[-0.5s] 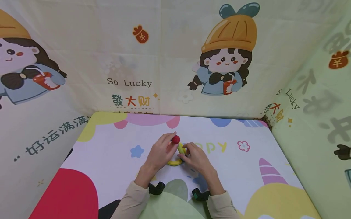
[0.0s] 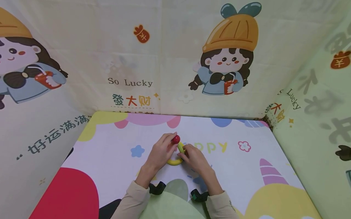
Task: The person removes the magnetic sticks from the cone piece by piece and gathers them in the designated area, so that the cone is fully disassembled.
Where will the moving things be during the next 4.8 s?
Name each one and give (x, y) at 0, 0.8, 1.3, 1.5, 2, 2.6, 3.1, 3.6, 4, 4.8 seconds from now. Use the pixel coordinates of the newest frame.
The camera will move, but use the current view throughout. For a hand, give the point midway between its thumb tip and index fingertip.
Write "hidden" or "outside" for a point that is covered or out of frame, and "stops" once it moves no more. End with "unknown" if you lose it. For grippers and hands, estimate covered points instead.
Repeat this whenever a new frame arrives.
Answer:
red magnetic ball: (176, 139) (174, 139) (174, 139) (174, 139) (174, 140) (171, 141) (168, 139) (160, 136) (152, 135) (142, 138)
left hand: (177, 141) (176, 140) (177, 141) (176, 141) (176, 142) (174, 142) (170, 141) (163, 137) (154, 135) (143, 137)

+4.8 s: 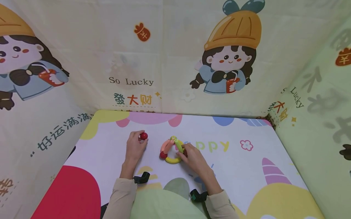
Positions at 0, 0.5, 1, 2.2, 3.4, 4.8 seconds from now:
left hand: (145, 136) (144, 138) (144, 139) (144, 135) (171, 141) (171, 146)
right hand: (179, 154) (179, 154) (178, 154) (179, 151) (177, 147) (178, 145)

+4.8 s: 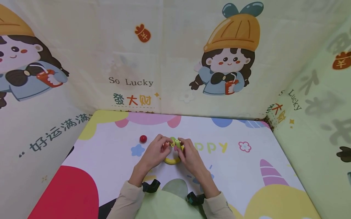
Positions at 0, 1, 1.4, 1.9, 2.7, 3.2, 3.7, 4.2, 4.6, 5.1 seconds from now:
light green straight magnetic stick: (179, 145) (178, 145) (178, 145) (179, 145) (191, 151) (194, 159) (193, 163) (192, 162) stops
pink straight magnetic stick: (167, 145) (167, 144) (166, 143) (165, 144) (153, 154) (151, 160) (151, 162) (152, 162) hidden hidden
left hand: (170, 147) (170, 146) (171, 145) (169, 145) (153, 157) (149, 164) (148, 165) (153, 161) (161, 157) (167, 157)
right hand: (177, 146) (177, 146) (176, 146) (177, 144) (190, 152) (196, 163) (195, 168) (192, 164) (187, 161) (186, 162)

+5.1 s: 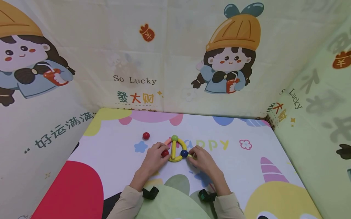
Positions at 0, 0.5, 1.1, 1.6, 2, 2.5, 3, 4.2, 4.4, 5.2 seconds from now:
light green straight magnetic stick: (192, 157) (193, 158) (194, 158) (196, 157) (198, 158) (199, 160) (199, 154) (199, 131) (199, 129) (199, 124)
right hand: (188, 159) (188, 159) (188, 158) (192, 157) (195, 160) (197, 162) (198, 155) (199, 132) (200, 130) (200, 124)

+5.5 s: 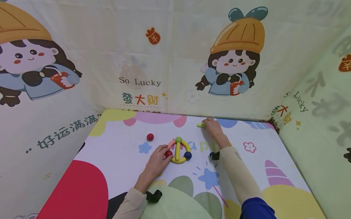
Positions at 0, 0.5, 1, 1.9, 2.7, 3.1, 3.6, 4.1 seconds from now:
right hand: (204, 125) (207, 122) (202, 126) (187, 138) (177, 152) (179, 153) (179, 149) (178, 150)

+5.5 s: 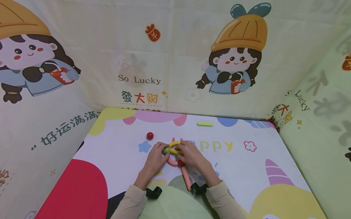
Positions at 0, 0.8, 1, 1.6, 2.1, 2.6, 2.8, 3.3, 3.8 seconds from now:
yellow straight magnetic stick: (176, 151) (181, 147) (183, 145) (195, 137) (199, 133) (201, 132) (200, 131) (202, 128) (201, 127)
right hand: (175, 154) (181, 150) (183, 148) (194, 138) (200, 134) (201, 133) (202, 132) (203, 129) (204, 128)

